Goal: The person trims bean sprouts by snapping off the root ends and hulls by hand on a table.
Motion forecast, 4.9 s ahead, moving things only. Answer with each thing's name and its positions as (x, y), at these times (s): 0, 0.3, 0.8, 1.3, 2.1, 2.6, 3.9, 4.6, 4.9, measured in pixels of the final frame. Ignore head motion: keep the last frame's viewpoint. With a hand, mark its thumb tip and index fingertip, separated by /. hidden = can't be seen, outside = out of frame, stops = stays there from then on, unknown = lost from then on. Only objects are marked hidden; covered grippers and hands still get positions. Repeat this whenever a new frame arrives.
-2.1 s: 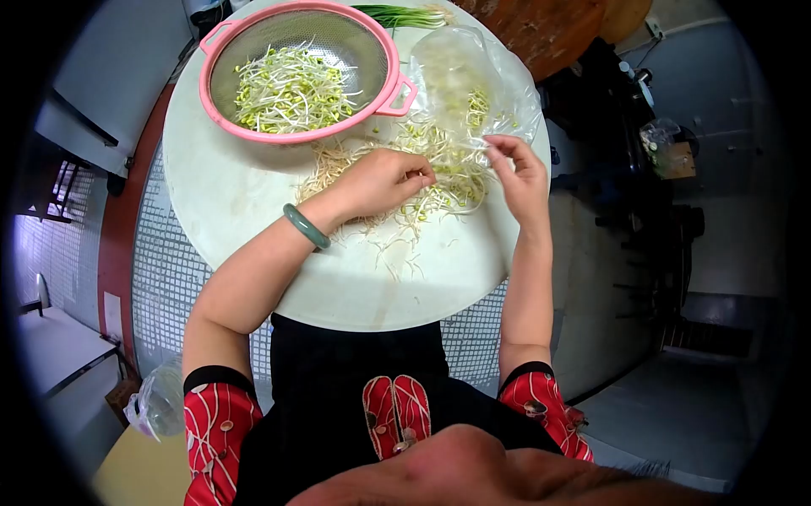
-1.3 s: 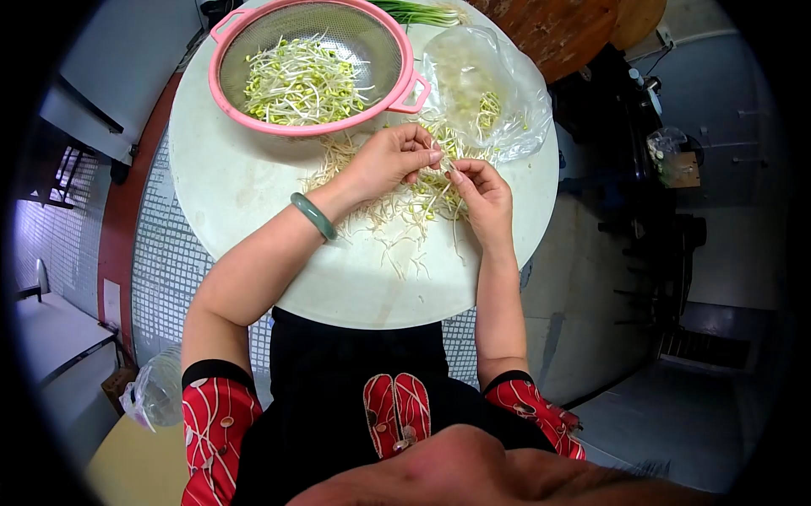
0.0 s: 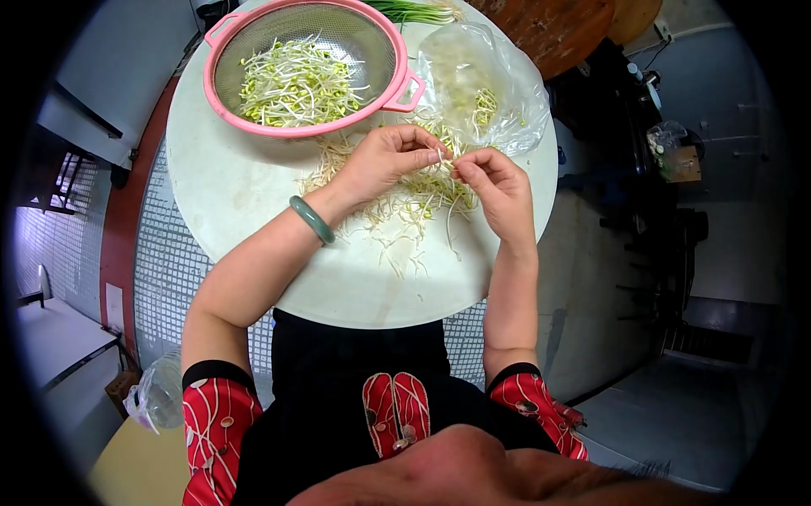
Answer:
small bunch of bean sprouts: (440, 157) (432, 163) (412, 180) (409, 178) (432, 163) (428, 174) (431, 167) (417, 170) (411, 166)
left hand: (438, 156)/(441, 151) (439, 157)/(440, 158) (438, 157)/(432, 151) (435, 148)/(433, 148) (433, 157)/(440, 144) (436, 164)/(440, 164) (436, 168)/(432, 176) (425, 174)/(418, 173) (425, 174)/(417, 176)
right hand: (462, 166)/(456, 164) (452, 155)/(449, 150) (445, 166)/(443, 152) (436, 161)/(436, 158) (448, 157)/(445, 154) (453, 159)/(453, 155) (447, 166)/(446, 163) (441, 174)/(446, 166) (457, 167)/(461, 160)

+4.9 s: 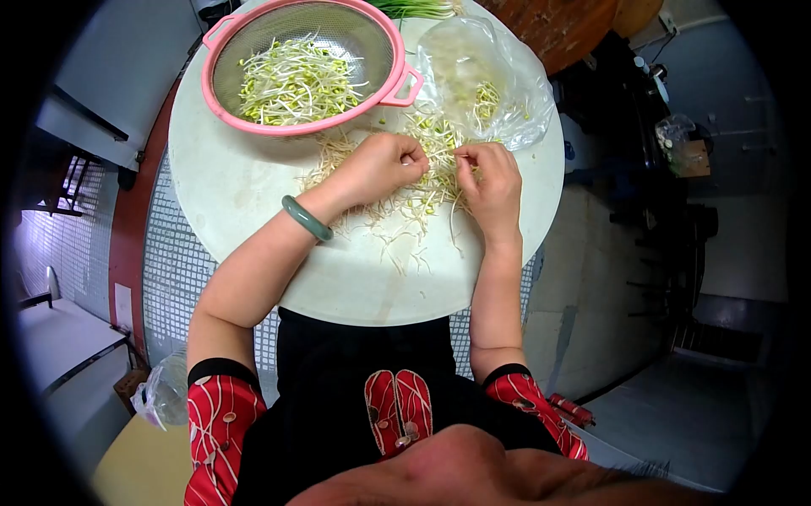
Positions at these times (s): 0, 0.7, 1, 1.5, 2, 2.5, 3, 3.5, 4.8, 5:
small bunch of bean sprouts: (411, 161) (411, 164) (394, 149) (390, 141) (417, 146) (410, 145) (404, 155) (411, 132) (408, 148) (406, 149)
left hand: (424, 169)/(417, 171) (429, 153)/(427, 162) (415, 123)/(415, 135) (404, 120)/(416, 123) (436, 152)/(436, 158) (431, 154)/(428, 160) (428, 145)/(427, 154) (419, 135)/(419, 144) stops
right hand: (457, 161)/(461, 153) (453, 170)/(455, 163) (435, 209)/(421, 195) (437, 188)/(437, 181) (451, 146)/(451, 137) (464, 152)/(464, 144) (474, 146)/(476, 142) (553, 273)/(471, 375) (465, 338)/(339, 455) (460, 340)/(330, 462)

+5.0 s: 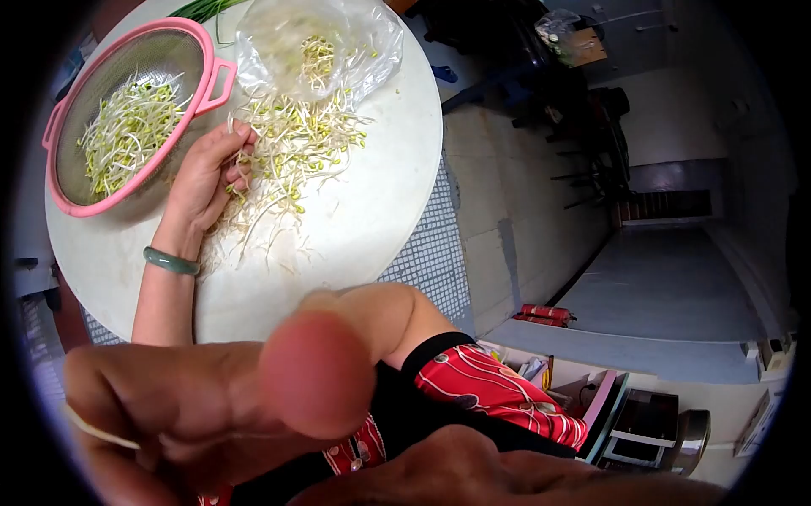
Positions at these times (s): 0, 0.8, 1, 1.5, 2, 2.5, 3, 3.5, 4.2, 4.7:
small bunch of bean sprouts: (237, 148) (238, 150) (238, 147) (241, 145) (236, 143) (242, 141) (254, 139) (254, 141) (244, 135) (248, 136)
left hand: (245, 127)/(249, 139) (246, 127)/(250, 141) (244, 127)/(249, 138) (246, 128)/(252, 138) (243, 125)/(252, 136) (261, 137)/(269, 136) (271, 146)/(286, 136) (275, 145)/(286, 138) (262, 135)/(261, 147) (268, 138)/(264, 148)
right hand: (183, 465)/outside (209, 481)/outside (232, 386)/outside (271, 160)/(274, 148) (266, 163)/(270, 157) (291, 138)/(286, 142) (280, 143)/(265, 133) (287, 132)/(279, 126) (296, 133)/(295, 130) (311, 130)/(315, 121)

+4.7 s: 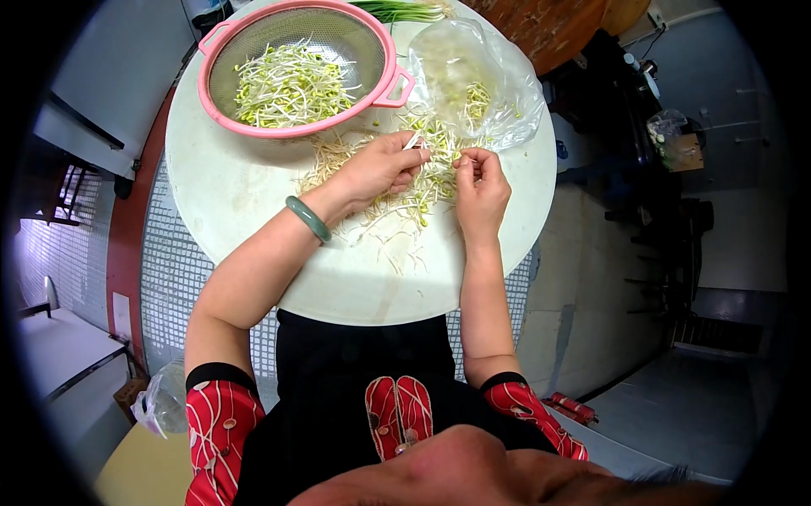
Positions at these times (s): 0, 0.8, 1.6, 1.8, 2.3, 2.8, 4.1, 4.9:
small bunch of bean sprouts: (413, 144) (404, 145) (389, 150) (388, 152) (391, 150) (314, 66) hidden hidden
small bunch of bean sprouts: hidden hidden hidden hidden hidden (440, 193) (453, 174) (402, 214)
left hand: (429, 153)/(423, 159) (425, 147)/(422, 155) (397, 126)/(405, 129) (395, 124)/(404, 127) (399, 122)/(409, 125) (331, 68)/(306, 50) (377, 231)/(370, 220) (375, 213)/(373, 206)
right hand: (460, 162)/(466, 155) (430, 168)/(434, 163) (394, 202)/(398, 192) (398, 204)/(400, 197) (446, 181)/(442, 188) (425, 186)/(437, 184) (456, 166)/(441, 161) (411, 220)/(411, 213)

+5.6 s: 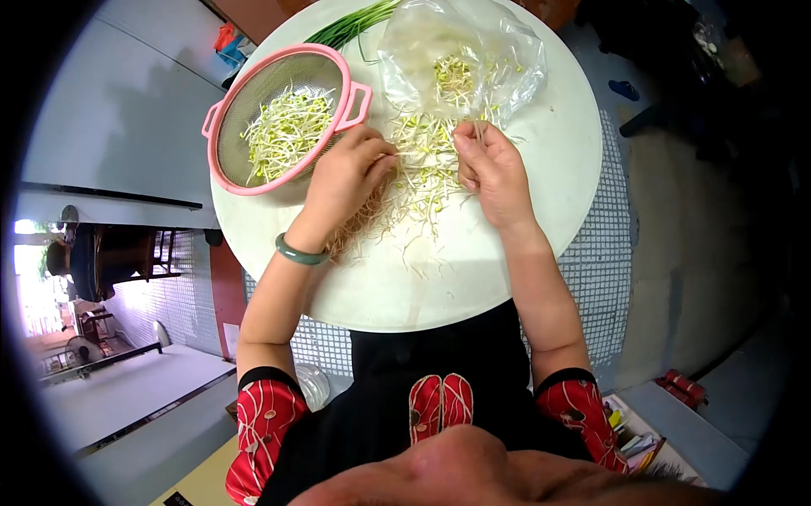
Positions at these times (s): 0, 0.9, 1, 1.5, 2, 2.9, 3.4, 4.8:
small bunch of bean sprouts: (476, 137) (440, 155) (450, 148) (495, 133) (486, 154) (441, 168) (445, 157) (432, 171)
left hand: (393, 163)/(391, 150) (396, 181)/(407, 185) (392, 181)/(401, 184) (378, 184)/(373, 179) (386, 145)/(388, 145) (400, 177)/(405, 172) (402, 177)/(403, 177) (397, 184)/(400, 182)
right hand: (460, 138)/(455, 140) (440, 159)/(446, 150) (446, 153)/(452, 144) (481, 125)/(477, 122) (486, 123)/(466, 127) (419, 183)/(420, 179) (428, 171)/(429, 167) (420, 183)/(417, 181)

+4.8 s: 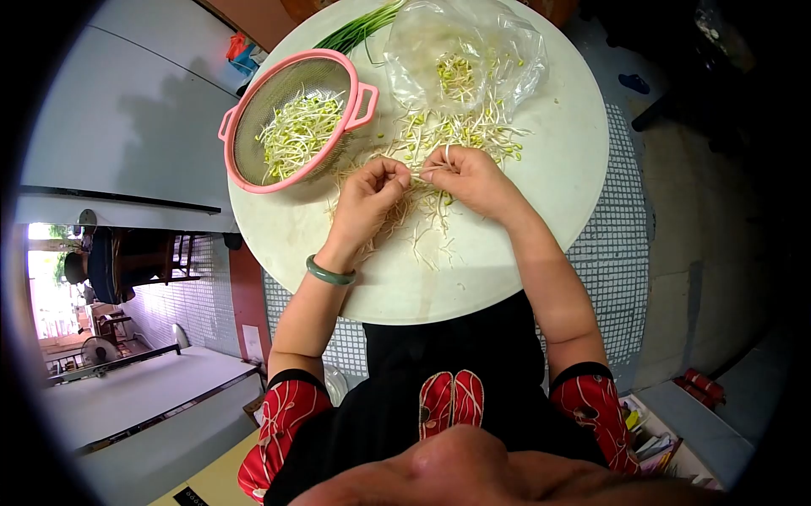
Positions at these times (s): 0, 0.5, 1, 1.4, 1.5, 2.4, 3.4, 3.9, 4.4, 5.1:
small bunch of bean sprouts: (438, 164) (435, 168) (476, 153) (482, 146) (487, 148) (461, 151) (450, 158) (452, 153) (462, 154) (440, 117)
left hand: (405, 177)/(408, 176) (408, 175)/(409, 175) (375, 195)/(371, 185) (406, 157)/(403, 147) (397, 149)/(395, 146) (395, 158)/(397, 161) (436, 172)/(439, 167) (436, 167)/(441, 163) (430, 168)/(439, 164) (410, 188)/(416, 188)
right hand: (427, 176)/(425, 175) (423, 180)/(422, 177) (471, 127)/(459, 136) (476, 119)/(465, 127) (471, 127)/(465, 130) (434, 155)/(434, 148) (439, 141)/(433, 144) (446, 134)/(446, 135) (445, 140)/(444, 138) (392, 113)/(396, 103)

